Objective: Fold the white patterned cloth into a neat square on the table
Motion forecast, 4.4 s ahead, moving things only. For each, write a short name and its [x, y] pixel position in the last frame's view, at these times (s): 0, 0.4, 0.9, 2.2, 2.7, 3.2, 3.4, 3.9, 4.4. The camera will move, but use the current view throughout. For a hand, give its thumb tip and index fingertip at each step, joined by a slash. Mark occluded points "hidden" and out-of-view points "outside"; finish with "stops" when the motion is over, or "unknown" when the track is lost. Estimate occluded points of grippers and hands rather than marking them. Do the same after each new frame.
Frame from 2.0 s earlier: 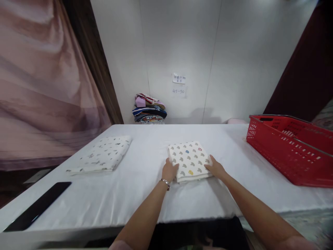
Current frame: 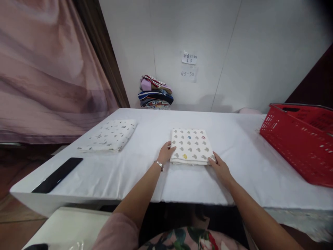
folded white cloth with gray bear print: [190, 146] [191, 147] [191, 147] [191, 147] [192, 146] [192, 145] [189, 145] [185, 142] [183, 142]
left hand: [176, 147]/[172, 142] [179, 160]/[179, 156] [178, 159]/[180, 156] [185, 164]/[187, 160] [185, 164]/[186, 161] [188, 163]/[192, 159] [175, 155]/[180, 153] [184, 165]/[191, 155] [183, 161]/[192, 157]
right hand: [211, 158]/[214, 152] [210, 163]/[210, 155] [209, 160]/[204, 156] [207, 162]/[203, 161] [207, 164]/[203, 163] [212, 154]/[210, 150] [204, 162]/[201, 159] [214, 149]/[212, 143] [206, 139]/[203, 134]

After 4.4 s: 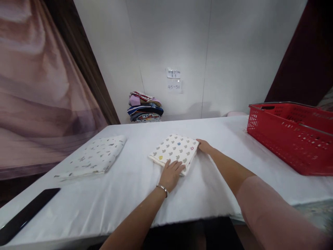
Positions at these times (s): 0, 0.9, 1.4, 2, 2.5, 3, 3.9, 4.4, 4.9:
left hand: [177, 172]/[185, 167] [164, 173]/[166, 166] [159, 170]/[165, 165] [158, 174]/[164, 168] [155, 176]/[163, 168] [158, 158]/[155, 158] [156, 151]/[154, 154] [164, 153]/[162, 148] [164, 156]/[162, 151]
right hand: [198, 145]/[195, 140] [196, 163]/[191, 160] [195, 164]/[190, 162] [195, 165]/[190, 162] [196, 165]/[190, 162] [195, 166]/[190, 162] [195, 166]/[189, 162] [195, 166]/[189, 163] [181, 147]/[181, 143]

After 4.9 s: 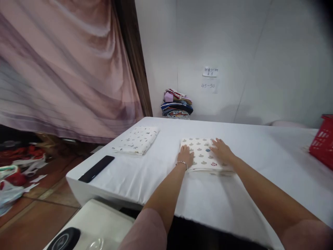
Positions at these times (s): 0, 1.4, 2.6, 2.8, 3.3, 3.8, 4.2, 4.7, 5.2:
folded white cloth with gray bear print: [203, 153] [209, 159] stops
left hand: [193, 152]/[190, 147] [184, 158]/[186, 156] [186, 169]/[190, 165] [189, 170]/[197, 166] [192, 167]/[198, 168] [190, 168]/[194, 170] [195, 174]/[197, 172] [194, 169]/[198, 169] [211, 175]/[211, 176]
right hand: [211, 148]/[211, 144] [233, 179]/[230, 171] [229, 183]/[223, 177] [229, 183]/[223, 176] [231, 182]/[224, 176] [234, 182]/[226, 177] [232, 183]/[225, 179] stops

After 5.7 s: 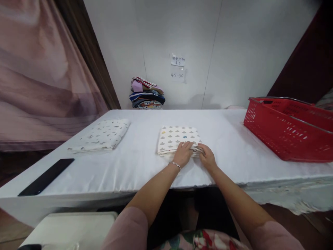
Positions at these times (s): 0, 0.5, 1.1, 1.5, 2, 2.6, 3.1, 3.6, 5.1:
left hand: [192, 152]/[192, 154] [198, 152]/[198, 152] [199, 154]/[200, 153] [200, 153]/[200, 152] [198, 153]/[199, 153] [193, 153]/[194, 153] [185, 154]/[187, 155] [180, 153]/[183, 152] [167, 152]/[172, 150]
right hand: [202, 154]/[198, 146] [205, 153]/[202, 144] [203, 151]/[199, 145] [203, 151]/[198, 144] [202, 155]/[198, 145] [201, 156]/[197, 147] [200, 156]/[196, 148] [195, 155]/[192, 151] [187, 157]/[178, 151]

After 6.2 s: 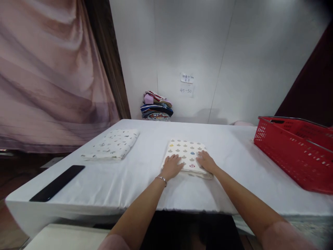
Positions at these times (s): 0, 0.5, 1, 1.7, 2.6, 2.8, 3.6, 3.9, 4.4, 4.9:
folded white cloth with gray bear print: [187, 156] [190, 157] [193, 157] [193, 157] [194, 158] [193, 158] [195, 157] stops
left hand: [182, 163]/[182, 158] [177, 162]/[173, 156] [180, 161]/[178, 155] [173, 148]/[171, 151] [176, 152]/[172, 151] [177, 150]/[174, 143] [180, 151]/[178, 146] [180, 158]/[176, 151] [179, 166]/[178, 160] [179, 166]/[176, 158]
right hand: [198, 159]/[198, 154] [209, 161]/[207, 155] [190, 167]/[190, 159] [190, 167]/[190, 159] [206, 152]/[207, 146] [198, 150]/[198, 144] unknown

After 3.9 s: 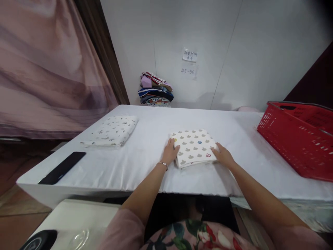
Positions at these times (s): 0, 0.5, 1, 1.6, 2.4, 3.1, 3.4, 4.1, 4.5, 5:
left hand: [178, 146]/[175, 139] [177, 154]/[176, 147] [177, 154]/[175, 146] [174, 148]/[175, 146] [174, 140]/[172, 140] [173, 142]/[174, 138] [180, 155]/[176, 153] [180, 144]/[178, 148] [179, 143]/[178, 145] [182, 140]/[179, 142]
right hand: [213, 149]/[215, 143] [195, 165]/[193, 157] [217, 152]/[219, 147] [195, 158]/[193, 152] [189, 169]/[186, 166] [209, 148]/[214, 141] [208, 140]/[209, 133] [196, 155]/[196, 149] [199, 149]/[200, 144] [198, 151]/[200, 145]

